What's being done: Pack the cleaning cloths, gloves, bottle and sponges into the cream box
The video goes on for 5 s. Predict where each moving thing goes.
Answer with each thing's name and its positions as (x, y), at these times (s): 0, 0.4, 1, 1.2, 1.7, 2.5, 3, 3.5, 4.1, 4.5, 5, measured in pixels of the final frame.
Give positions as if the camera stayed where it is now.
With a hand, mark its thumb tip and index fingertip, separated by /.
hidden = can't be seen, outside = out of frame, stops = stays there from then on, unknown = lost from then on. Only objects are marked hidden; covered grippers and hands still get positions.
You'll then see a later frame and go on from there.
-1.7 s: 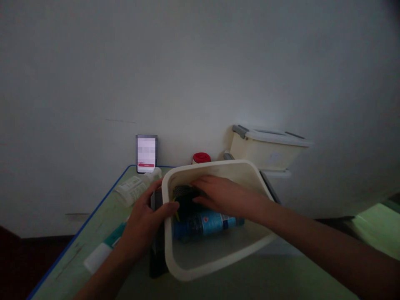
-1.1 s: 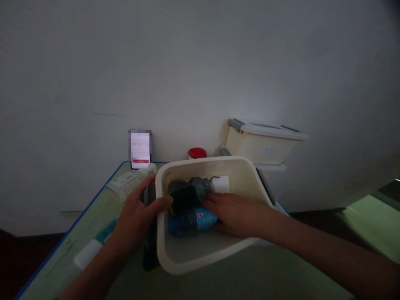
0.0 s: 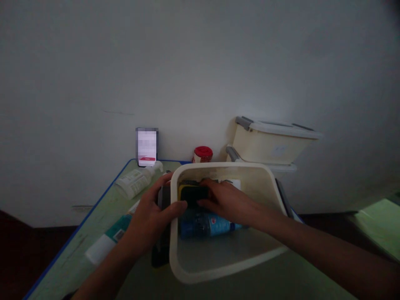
cream plastic box with grey latches: (227, 223) (228, 220) (229, 220) (226, 216) (271, 202) (283, 202) (290, 200) stops
green and yellow sponge: (194, 197) (199, 192) (191, 198) (189, 196) (254, 193) stops
green and yellow sponge: (160, 253) (160, 253) (160, 253) (160, 253) (160, 253) (160, 253) (160, 253) (176, 220) (192, 185) (209, 190) (209, 178)
left hand: (188, 197)/(179, 175) (186, 197)/(179, 176) (186, 198)/(180, 176) (181, 195)/(175, 174) (221, 180)/(211, 162) (251, 178)/(243, 171) (196, 218)/(197, 199) unknown
right hand: (201, 202)/(201, 192) (208, 190)/(209, 198) (197, 201)/(206, 211) (199, 196)/(210, 204) (246, 180)/(257, 192) (271, 182)/(275, 187) (229, 187)/(228, 188) (203, 189)/(194, 187) (202, 187)/(205, 183) (204, 197)/(208, 175) (209, 197)/(223, 176)

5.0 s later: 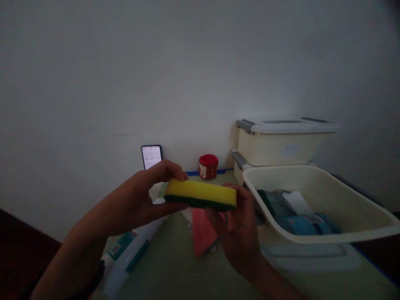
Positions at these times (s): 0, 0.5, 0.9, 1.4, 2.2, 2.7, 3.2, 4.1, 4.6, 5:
green and yellow sponge: (201, 195) (200, 211) (196, 216) (195, 198) (194, 225) (192, 207) (189, 213) (195, 203) (190, 206) (196, 207)
left hand: (185, 207)/(185, 183) (185, 232)/(200, 187) (185, 240)/(207, 189) (178, 215)/(196, 168) (179, 274)/(202, 172) (184, 252)/(198, 166) (177, 243)/(201, 175) (173, 228)/(190, 167) (177, 231)/(186, 184) (177, 234)/(193, 184)
right hand: (211, 212)/(225, 187) (219, 212)/(227, 192) (221, 205)/(215, 182) (216, 205)/(217, 186) (215, 198)/(210, 191) (204, 266)/(211, 187) (188, 262)/(212, 192) (216, 205)/(211, 192) (193, 227)/(201, 191) (206, 228)/(214, 184)

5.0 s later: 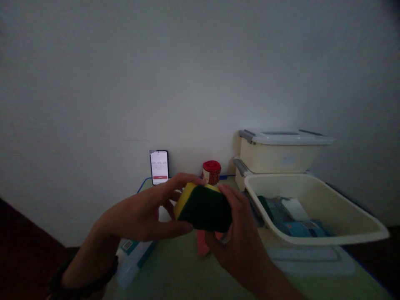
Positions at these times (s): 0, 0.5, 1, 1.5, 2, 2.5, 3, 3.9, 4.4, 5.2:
cream plastic box with grey latches: (306, 212) (306, 212) (303, 213) (305, 219) (224, 246) (210, 250) (212, 248) (217, 239) (217, 232) (210, 200)
green and yellow sponge: (204, 207) (253, 178) (287, 186) (298, 182) (236, 202) (223, 219) (216, 220) (214, 197) stops
left hand: (190, 228)/(204, 186) (245, 185)/(236, 162) (264, 188)/(254, 183) (245, 189)/(238, 177) (178, 208)/(179, 192) (171, 217)/(175, 196) (171, 216)/(174, 194) (162, 193)/(171, 192) (164, 198)/(171, 197) (172, 185)/(179, 184)
right hand: (212, 226)/(220, 187) (265, 192)/(257, 167) (302, 191)/(296, 181) (322, 184)/(304, 163) (242, 205)/(232, 187) (222, 213)/(215, 210) (217, 231)/(202, 208) (262, 197)/(251, 198) (257, 195)/(246, 196) (239, 177)/(230, 177)

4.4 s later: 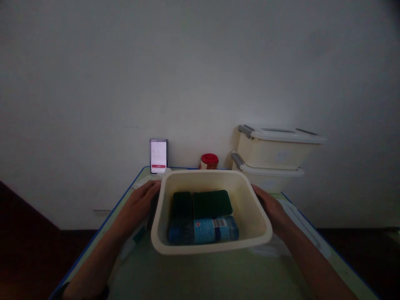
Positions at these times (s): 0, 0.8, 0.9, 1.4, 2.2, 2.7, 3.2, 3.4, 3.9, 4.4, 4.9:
cream plastic box with grey latches: (211, 212) (205, 187) (205, 188) (209, 186) (208, 186) (206, 202) stops
white box lid with grey handle: (296, 227) (296, 227) (296, 227) (296, 227) (296, 227) (296, 227) (296, 227) (275, 225) (294, 234) (269, 189) (200, 131)
left hand: (162, 182)/(168, 183) (170, 172)/(176, 172) (170, 172)/(176, 172) (165, 167)/(166, 179) (146, 187)/(151, 173) (155, 179)/(157, 175) (177, 162)/(179, 157) (182, 167)/(180, 155) (183, 168)/(179, 155) (180, 151)/(193, 151) (157, 135)/(160, 123)
right hand: (250, 186)/(240, 187) (234, 169)/(226, 169) (234, 170)/(226, 171) (234, 175)/(229, 177) (232, 175)/(231, 177) (238, 173)/(235, 175) (261, 204)/(257, 203) (260, 220)/(258, 213) (304, 235)/(289, 226) (282, 193)/(270, 182) (231, 144)/(236, 125)

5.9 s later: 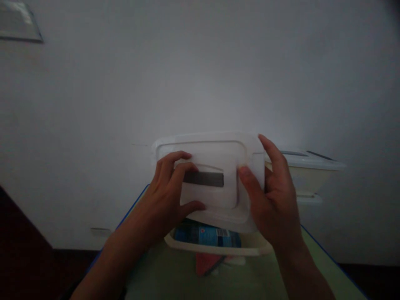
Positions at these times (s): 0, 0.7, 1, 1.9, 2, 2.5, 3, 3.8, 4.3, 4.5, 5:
white box lid with grey handle: (205, 179) (204, 181) (201, 183) (218, 175) (216, 176) (220, 191) (220, 204) (217, 205) (216, 206) stops
left hand: (201, 201)/(196, 172) (203, 204)/(194, 175) (201, 203)/(190, 176) (181, 178)/(179, 161) (179, 176)/(172, 153) (175, 173)/(173, 159) (180, 180)/(178, 180) (188, 180)/(185, 175) (188, 180)/(187, 174) stops
right hand: (243, 169)/(258, 138) (243, 168)/(255, 140) (242, 170)/(256, 139) (260, 162)/(274, 134) (260, 162)/(274, 134) (255, 178)/(259, 160) (266, 190)/(259, 183) (271, 193)/(259, 185) (257, 200)/(254, 185) (256, 201)/(253, 187) (255, 204)/(249, 186)

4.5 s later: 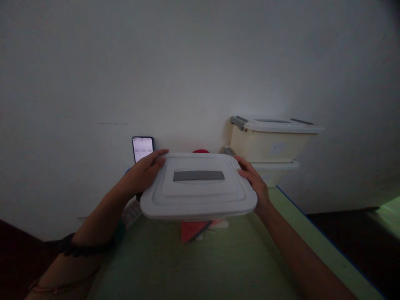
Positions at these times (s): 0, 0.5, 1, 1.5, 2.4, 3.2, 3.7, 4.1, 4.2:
right hand: (238, 171)/(236, 158) (237, 174)/(231, 158) (234, 171)/(229, 163) (224, 189)/(218, 173) (226, 188)/(219, 169) (195, 194)/(192, 174) (171, 211)/(163, 189) stops

